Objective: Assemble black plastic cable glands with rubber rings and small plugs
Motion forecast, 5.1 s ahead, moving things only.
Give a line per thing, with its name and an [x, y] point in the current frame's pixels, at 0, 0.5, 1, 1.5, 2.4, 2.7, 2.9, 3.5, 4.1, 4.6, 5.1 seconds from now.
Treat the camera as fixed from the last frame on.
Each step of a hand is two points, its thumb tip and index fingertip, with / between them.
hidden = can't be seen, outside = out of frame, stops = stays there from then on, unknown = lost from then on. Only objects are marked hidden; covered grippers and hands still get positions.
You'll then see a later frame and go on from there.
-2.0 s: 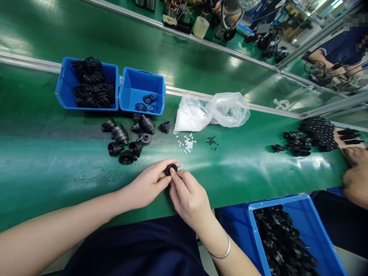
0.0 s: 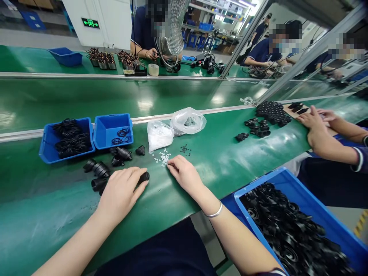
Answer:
black plastic cable gland: [143, 178] [149, 189] [151, 189] stops
small white plug: hidden hidden [167, 167] [168, 171] [160, 182] [156, 187] [154, 190] [154, 188] hidden hidden hidden
left hand: [147, 182]/[147, 171] [152, 184]/[158, 180] [157, 194]/[160, 182] [156, 194]/[159, 183] [151, 198]/[158, 181] [154, 198]/[159, 182] [157, 195]/[161, 181] [157, 194]/[161, 181] [155, 197]/[160, 181] stops
right hand: [170, 166]/[168, 166] [171, 166]/[169, 168] [171, 168]/[170, 170] [172, 170]/[171, 173] [157, 195]/[152, 190] [158, 193]/[152, 191] [188, 163]/[185, 163] [186, 161]/[186, 164] [159, 194]/[153, 190] [163, 198]/[152, 189] [163, 204]/[152, 188]

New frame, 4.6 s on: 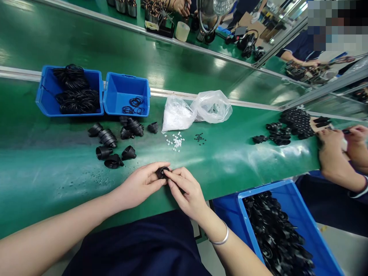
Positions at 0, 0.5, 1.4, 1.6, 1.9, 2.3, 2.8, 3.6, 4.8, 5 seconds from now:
black plastic cable gland: [162, 172] [158, 171] [155, 172] [155, 171] [154, 172] [156, 172] [160, 174] [185, 178] [229, 151] [261, 126]
left hand: [164, 181]/[171, 166] [164, 180]/[171, 165] [164, 181]/[172, 166] [164, 181]/[171, 165] [165, 181]/[172, 167] [166, 181]/[171, 166] [165, 182]/[174, 167] [168, 174]/[175, 167] [154, 167]/[154, 146] [139, 158]/[140, 144]
right hand: [173, 184]/[164, 172] [170, 189]/[164, 172] [171, 189]/[165, 172] [171, 189]/[164, 172] [169, 190]/[163, 173] [172, 190]/[165, 173] [175, 189]/[171, 172] [182, 188]/[178, 174] [216, 153]/[220, 148] [239, 148]/[249, 142]

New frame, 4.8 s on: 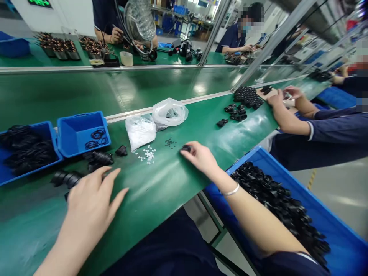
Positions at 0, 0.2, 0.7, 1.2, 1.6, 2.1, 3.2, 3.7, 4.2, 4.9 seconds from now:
black plastic cable gland: [187, 149] [210, 117] stops
black plastic cable gland: hidden hidden [129, 191] [126, 193] [127, 191] [139, 194] [140, 191] stops
small white plug: hidden hidden hidden hidden [153, 165] [138, 194] hidden [140, 191] [142, 190] hidden
left hand: [126, 191]/[123, 171] [110, 189]/[109, 174] [137, 193]/[136, 185] [122, 182]/[140, 182] [134, 190]/[138, 181] [141, 201]/[144, 185] [141, 199]/[143, 183] [144, 197]/[142, 184] [146, 196]/[145, 183] [143, 199]/[146, 185]
right hand: [184, 153]/[187, 146] [203, 140]/[210, 131] [156, 165]/[154, 166] [157, 165]/[155, 166] [157, 167]/[155, 170] [145, 194]/[141, 197] [145, 190]/[142, 194] [158, 170]/[158, 172] [174, 147]/[175, 150] [147, 193]/[141, 192]

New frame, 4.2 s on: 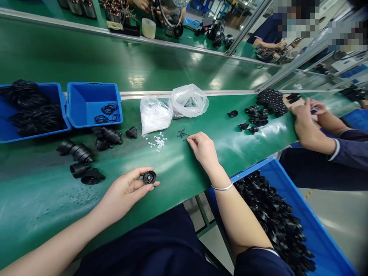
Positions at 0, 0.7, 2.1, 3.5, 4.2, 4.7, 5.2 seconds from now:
black plastic cable gland: [149, 177] [146, 178] [217, 134] hidden hidden hidden hidden
black plastic cable gland: [93, 177] [93, 177] hidden [136, 173] [134, 175] [141, 178] [141, 176]
small white plug: hidden hidden hidden [163, 162] [160, 166] [142, 178] [143, 177]
left hand: [154, 185]/[153, 171] [149, 187]/[153, 172] [104, 181]/[102, 167] [132, 169]/[144, 165] [143, 179]/[146, 168] [141, 186]/[148, 169] [139, 183]/[146, 165]
right hand: [188, 140]/[188, 143] [155, 182]/[148, 179] [211, 140]/[218, 130] [168, 164]/[164, 164] [166, 169]/[164, 171] [149, 182]/[144, 181] [144, 177]/[142, 181]

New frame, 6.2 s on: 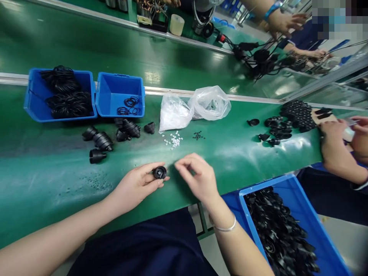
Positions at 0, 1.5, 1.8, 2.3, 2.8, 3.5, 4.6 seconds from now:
black plastic cable gland: [159, 172] [158, 173] [158, 174] [158, 173] [157, 174] [157, 181] hidden
left hand: [164, 181]/[166, 165] [160, 182]/[165, 165] [160, 183]/[165, 166] [157, 181]/[164, 165] [157, 181]/[164, 166] [160, 178]/[167, 171] [154, 145]/[157, 126]
right hand: [182, 163]/[180, 165] [167, 189]/[158, 172] [167, 190]/[158, 174] [167, 189]/[156, 173] [167, 190]/[155, 174] [161, 193]/[157, 174] [190, 142]/[188, 141]

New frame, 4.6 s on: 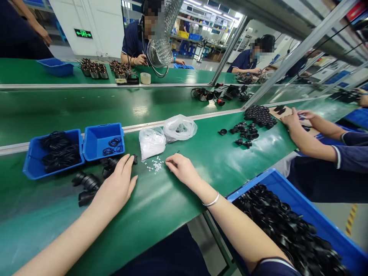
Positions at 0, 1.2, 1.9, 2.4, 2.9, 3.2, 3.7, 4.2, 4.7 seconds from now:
black plastic cable gland: [134, 159] [132, 190] [136, 200] [142, 199] [143, 199] [143, 200] [144, 201] stops
left hand: [135, 174]/[136, 158] [127, 187]/[136, 182] [140, 199]/[144, 196] [140, 206]/[143, 190] [137, 207]/[144, 188] [137, 206]/[144, 188] [147, 206]/[148, 191] [145, 205]/[148, 190] [143, 207]/[148, 190]
right hand: [169, 164]/[167, 163] [169, 166]/[168, 167] [167, 164]/[166, 166] [149, 192]/[147, 192] [142, 206]/[137, 205] [142, 205]/[135, 202] [185, 160]/[184, 158] [171, 173]/[170, 175] [144, 200]/[139, 199]

